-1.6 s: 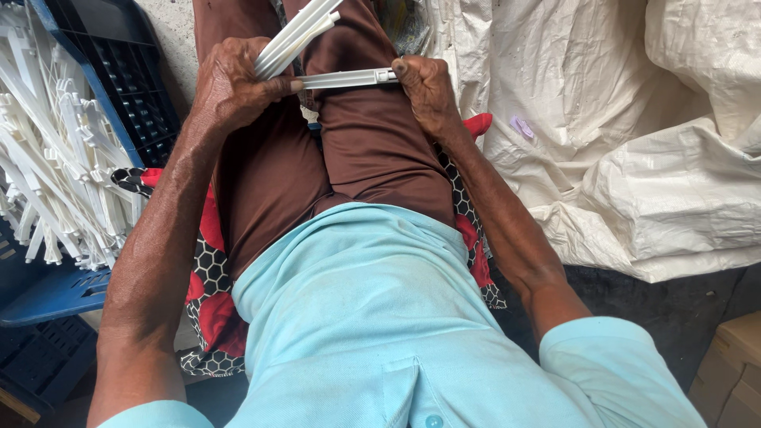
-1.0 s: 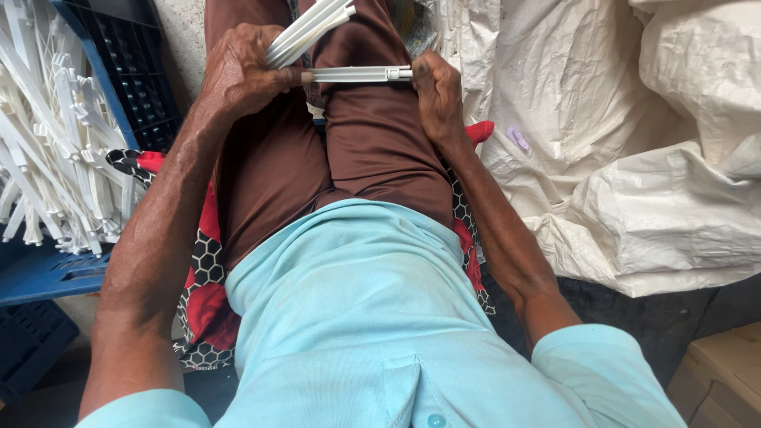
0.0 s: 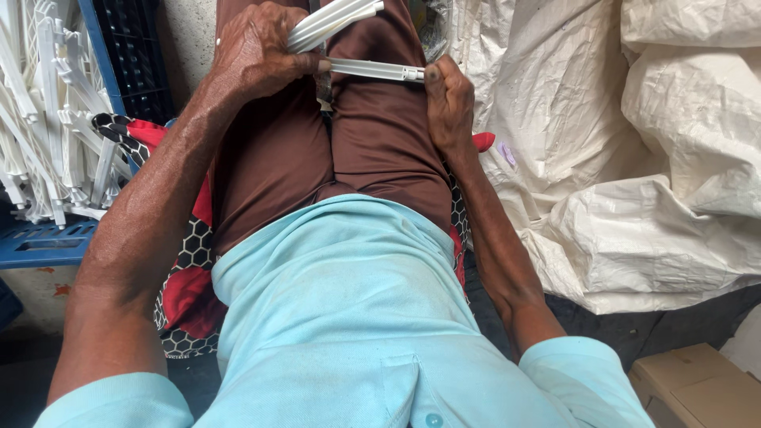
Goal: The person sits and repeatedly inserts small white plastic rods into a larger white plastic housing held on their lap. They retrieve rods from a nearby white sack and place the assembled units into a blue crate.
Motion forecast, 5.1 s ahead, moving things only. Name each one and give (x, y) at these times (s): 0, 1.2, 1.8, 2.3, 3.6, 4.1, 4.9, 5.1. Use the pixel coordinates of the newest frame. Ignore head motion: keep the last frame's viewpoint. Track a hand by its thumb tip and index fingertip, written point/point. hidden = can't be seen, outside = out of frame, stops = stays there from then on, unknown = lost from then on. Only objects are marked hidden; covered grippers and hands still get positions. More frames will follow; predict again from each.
bunch of long white plastic housings: (327, 23) (327, 25) (328, 25) (326, 27) outside outside outside outside
long white plastic housing: (352, 67) (351, 70) (351, 70) (353, 69) (253, 34) hidden hidden hidden
long white plastic housing: hidden hidden hidden hidden hidden hidden (306, 64) outside
small white plastic rod: (419, 74) hidden hidden hidden (460, 97) (441, 80) hidden hidden
left hand: (331, 70)/(310, 53) (326, 70)/(310, 53) (328, 71)/(309, 52) (328, 72)/(308, 56) (201, 66)/(180, 45) outside (111, 5)/outside outside/(60, 14)
right hand: (432, 67)/(434, 90) (424, 67)/(428, 89) (427, 61)/(432, 91) (427, 63)/(431, 88) (458, 103)/(464, 87) (456, 72)/(455, 69) (394, 41)/(390, 30) (435, 49)/(436, 39)

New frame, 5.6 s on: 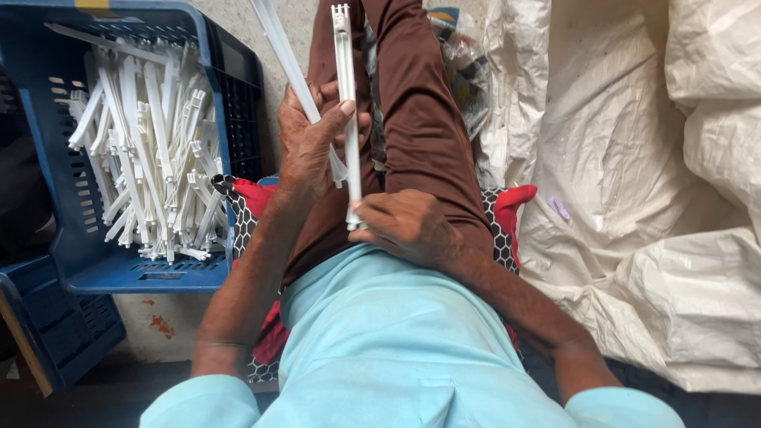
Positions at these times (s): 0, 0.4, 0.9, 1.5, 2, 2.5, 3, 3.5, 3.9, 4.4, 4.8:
bunch of long white plastic housings: (289, 62) (348, 82) (403, 104) (399, 104) (400, 103) (400, 101) (410, 104) (411, 106) stops
long white plastic housing: (348, 117) (360, 111) (389, 142) (389, 140) (391, 138) (392, 136) (400, 137) stops
small white plastic rod: hidden (486, 143) (501, 145) (456, 134) (450, 132) (450, 130) (457, 133) stops
left hand: (349, 106)/(321, 96) (339, 127)/(341, 101) (383, 143)/(381, 138) (385, 143)/(367, 129) (387, 141)/(367, 126) (387, 139)/(369, 125) (400, 142)/(369, 126) stops
right hand: (358, 241)/(359, 210) (487, 135)/(481, 114) (513, 138)/(512, 133) (465, 136)/(468, 129) (457, 134)/(461, 128) (455, 130)/(458, 126) (465, 122)/(469, 143) (467, 125)/(466, 146) (464, 131)/(468, 142) (465, 130)/(466, 142) (466, 136)/(466, 143)

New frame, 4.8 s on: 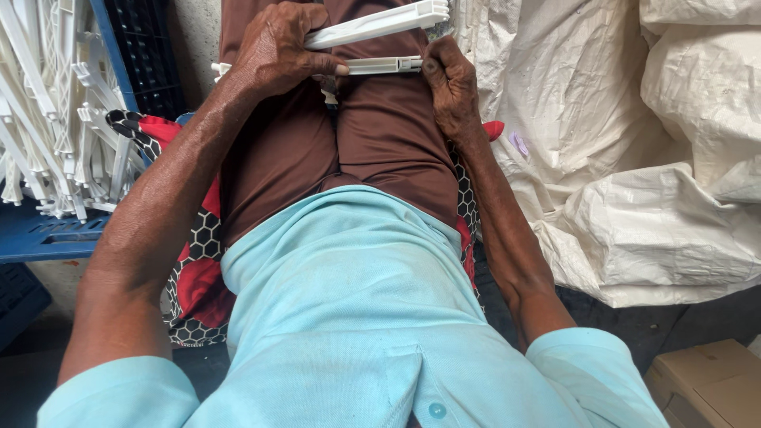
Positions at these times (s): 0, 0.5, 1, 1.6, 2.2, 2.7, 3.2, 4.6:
left hand: (347, 74)/(309, 52) (345, 75)/(311, 53) (343, 77)/(314, 56) (345, 77)/(314, 53) (344, 73)/(318, 50) (346, 71)/(315, 50) (347, 71)/(320, 49) (349, 70)/(326, 49)
right hand: (430, 64)/(428, 73) (426, 63)/(427, 74) (424, 61)/(429, 74) (421, 42)/(431, 72) (428, 42)/(431, 65) stops

